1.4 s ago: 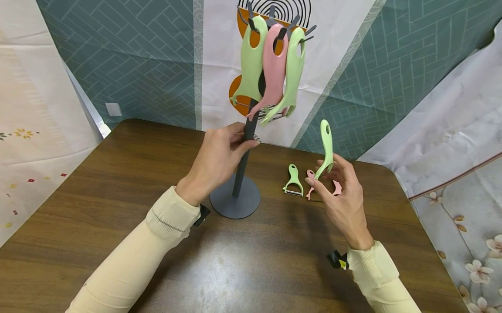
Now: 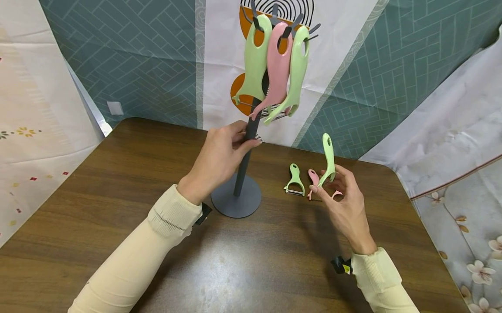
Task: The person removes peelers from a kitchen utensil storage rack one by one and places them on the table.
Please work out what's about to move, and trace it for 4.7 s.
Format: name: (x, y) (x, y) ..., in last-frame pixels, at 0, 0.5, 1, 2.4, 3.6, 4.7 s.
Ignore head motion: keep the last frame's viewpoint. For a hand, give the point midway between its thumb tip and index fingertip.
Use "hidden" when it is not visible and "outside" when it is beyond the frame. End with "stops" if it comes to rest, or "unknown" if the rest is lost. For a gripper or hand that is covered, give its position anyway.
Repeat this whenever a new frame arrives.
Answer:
green peeler: (329, 161) (326, 164) (325, 168) (333, 173) (346, 181) (351, 188)
right hand: (319, 177) (318, 180) (317, 182) (325, 186) (340, 193) (345, 200)

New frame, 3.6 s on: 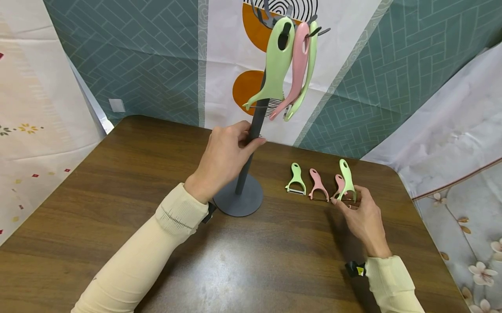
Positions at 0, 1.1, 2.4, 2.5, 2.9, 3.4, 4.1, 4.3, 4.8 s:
green peeler: (347, 181) (353, 187) (353, 192) (353, 193) (353, 196) (359, 200) (362, 207) stops
right hand: (342, 192) (347, 200) (349, 205) (349, 206) (350, 208) (356, 211) (360, 216) (359, 217) (359, 220)

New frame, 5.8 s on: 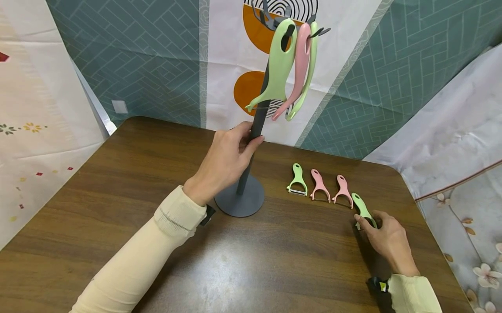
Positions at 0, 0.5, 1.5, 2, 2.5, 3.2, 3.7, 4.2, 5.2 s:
dark gray utensil rack: (258, 126) (258, 127) (259, 127) (261, 128) (264, 129) (266, 131) (268, 131) stops
left hand: (261, 138) (263, 141) (262, 143) (263, 142) (265, 144) (266, 146) (269, 146) stops
right hand: (363, 215) (370, 201) (358, 188) (352, 181) (350, 175) (340, 167) (336, 162) (330, 159) (318, 154)

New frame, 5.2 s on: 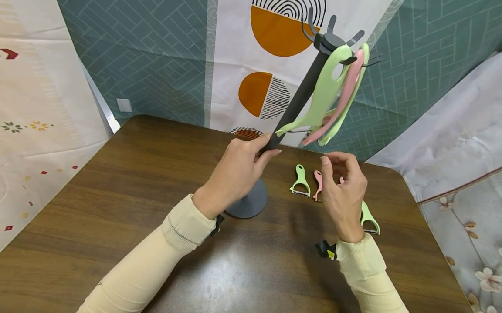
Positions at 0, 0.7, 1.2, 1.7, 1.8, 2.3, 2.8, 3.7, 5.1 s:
green peeler: (354, 96) (354, 96) (354, 96) (354, 96) (354, 96) (370, 111) (370, 111) (368, 103) (373, 122)
right hand: (324, 156) (319, 151) (318, 147) (327, 141) (329, 140) (335, 134) (340, 133) (345, 128) (349, 136)

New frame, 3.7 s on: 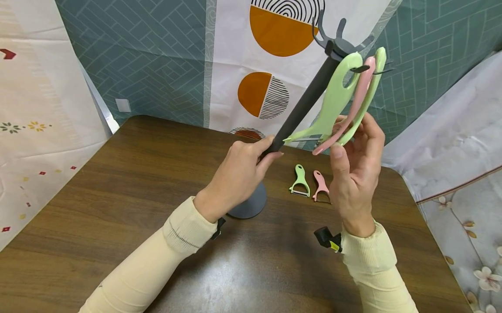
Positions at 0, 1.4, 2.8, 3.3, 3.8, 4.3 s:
green peeler: (368, 102) (372, 121) (347, 146) (338, 148) (329, 151) (325, 155)
dark gray utensil rack: (282, 136) (271, 132) (264, 128) stops
left hand: (281, 153) (273, 147) (267, 141) stops
right hand: (345, 127) (348, 135) (327, 157) (321, 161) (314, 165) (312, 171)

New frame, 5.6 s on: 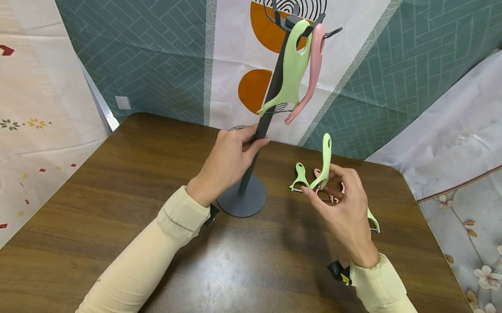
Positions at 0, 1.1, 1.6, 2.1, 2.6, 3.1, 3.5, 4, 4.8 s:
green peeler: (325, 165) (321, 179) (315, 186) (313, 193) (310, 201) (306, 204) (307, 205) (305, 209) (304, 210)
right hand: (309, 179) (311, 182) (307, 189) (304, 192) (300, 202) (297, 207) (298, 209) (298, 211) (297, 215)

